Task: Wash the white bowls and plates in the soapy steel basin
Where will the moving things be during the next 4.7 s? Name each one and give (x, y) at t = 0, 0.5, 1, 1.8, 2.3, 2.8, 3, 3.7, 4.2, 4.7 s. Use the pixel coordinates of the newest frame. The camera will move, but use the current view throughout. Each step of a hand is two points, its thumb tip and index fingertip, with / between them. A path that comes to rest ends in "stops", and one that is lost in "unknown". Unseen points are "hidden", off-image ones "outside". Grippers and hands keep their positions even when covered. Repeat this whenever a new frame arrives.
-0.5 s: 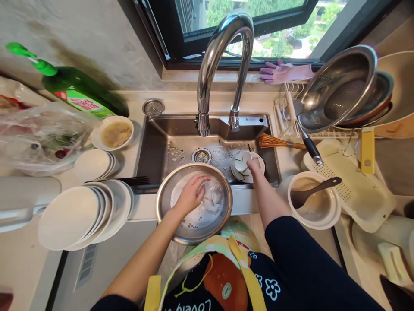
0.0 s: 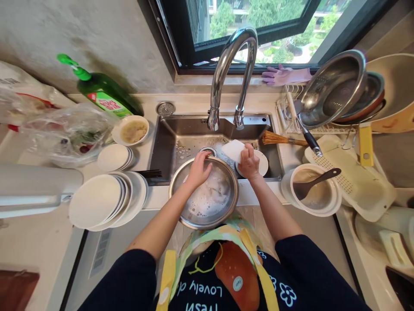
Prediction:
small white bowl: (234, 151) (204, 179) (202, 181) (198, 184) (198, 181) (199, 183) (198, 184) (202, 183) (199, 183) (198, 185)
white dishcloth: (220, 187) (215, 184) (210, 182) (200, 189) (200, 175) (199, 189) (201, 188) (205, 187) hidden hidden
left hand: (212, 165)/(212, 154) (196, 183)/(196, 169) (195, 188)/(193, 173) (192, 178)/(194, 171) (190, 176)/(195, 171) unknown
right hand: (241, 158)/(240, 153) (211, 180)/(211, 175) (215, 185)/(214, 182) (196, 187)/(190, 183) (201, 177)/(199, 173) (201, 192)/(200, 190) (197, 185)/(195, 182) (213, 185)/(212, 178) (198, 189)/(193, 183) (201, 196)/(192, 188)

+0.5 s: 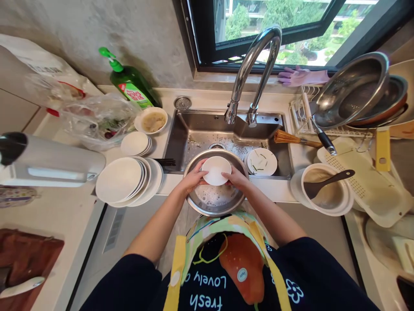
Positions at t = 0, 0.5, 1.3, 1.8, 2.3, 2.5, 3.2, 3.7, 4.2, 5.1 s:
small white bowl: (216, 170) (213, 173) (210, 175) (210, 172) (210, 174) (209, 175) (213, 174) (210, 174) stops
white dishcloth: (226, 177) (221, 174) (213, 179) (212, 166) (211, 179) (212, 179) (216, 178) hidden hidden (215, 179)
left hand: (210, 172)/(209, 160) (207, 177)/(206, 164) (205, 169)/(207, 162) (203, 166)/(207, 163) unknown
right hand: (222, 172)/(223, 167) (226, 178)/(224, 174) (207, 177)/(202, 173) (213, 169)/(211, 165) (212, 183)/(211, 181) (209, 175)/(207, 173) (224, 178)/(223, 171) (209, 180)/(205, 174) (211, 186)/(204, 178) (215, 189)/(208, 179)

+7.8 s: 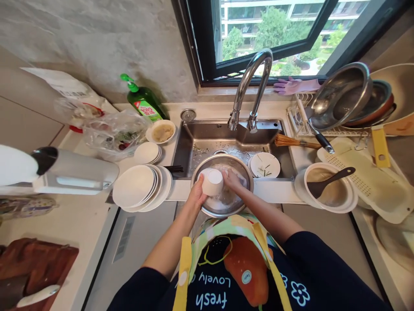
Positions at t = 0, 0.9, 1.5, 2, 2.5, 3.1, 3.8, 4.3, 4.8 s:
white dishcloth: hidden (216, 170) (223, 177) (227, 174) (232, 175) (237, 176) (231, 176) (225, 175) (225, 175)
left hand: (203, 171)/(211, 172) (224, 183)/(222, 177) (226, 185)/(225, 177) (223, 184)/(223, 175) (218, 187)/(220, 178) (219, 186)/(215, 178) (223, 181)/(223, 177) (216, 179)/(218, 174) (214, 184)/(217, 179)

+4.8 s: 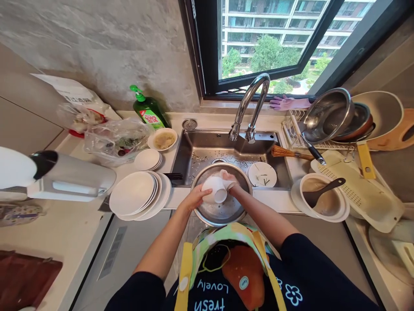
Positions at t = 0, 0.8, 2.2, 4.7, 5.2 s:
left hand: (215, 193)/(217, 188) (209, 182)/(210, 185) (211, 181)/(214, 180) (217, 190)/(220, 189) (209, 182)/(209, 183)

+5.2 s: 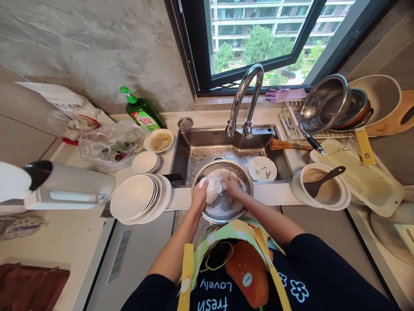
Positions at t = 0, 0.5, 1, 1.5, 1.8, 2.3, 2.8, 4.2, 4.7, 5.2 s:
small white bowl: (211, 188) (210, 189) (212, 187) (213, 187) (212, 189) (210, 188) (209, 187) (212, 183) (213, 182) (216, 179)
white dishcloth: (225, 187) (218, 192) (227, 178) (219, 190) (220, 194) (227, 190) (220, 182) (214, 181) (216, 185) (224, 195)
left hand: (209, 180)/(210, 181) (210, 180)/(210, 180) (209, 180)/(210, 181) (217, 182)/(215, 182) (213, 181)/(214, 183) (208, 180)/(209, 180) (208, 179)/(209, 180) (217, 182)/(219, 180) (216, 180)/(217, 180) (212, 177)/(214, 174)
right hand: (227, 188)/(224, 183) (218, 189)/(215, 188) (228, 184)/(224, 177) (221, 186)/(217, 186) (224, 194)/(221, 198) (230, 190)/(225, 188) (221, 183)/(219, 179) (217, 176)/(211, 175) (218, 176)/(214, 175) (221, 173)/(217, 176)

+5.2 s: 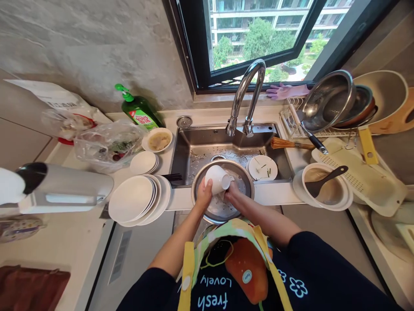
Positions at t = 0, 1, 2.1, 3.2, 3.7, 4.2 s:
small white bowl: (216, 180) (212, 184) (216, 184) (213, 185) (213, 183) (220, 188)
right hand: (221, 173)/(217, 176) (213, 184)/(208, 176) (221, 173)/(221, 179) (214, 178)/(209, 175) (214, 181)/(209, 176) (227, 178)/(223, 175)

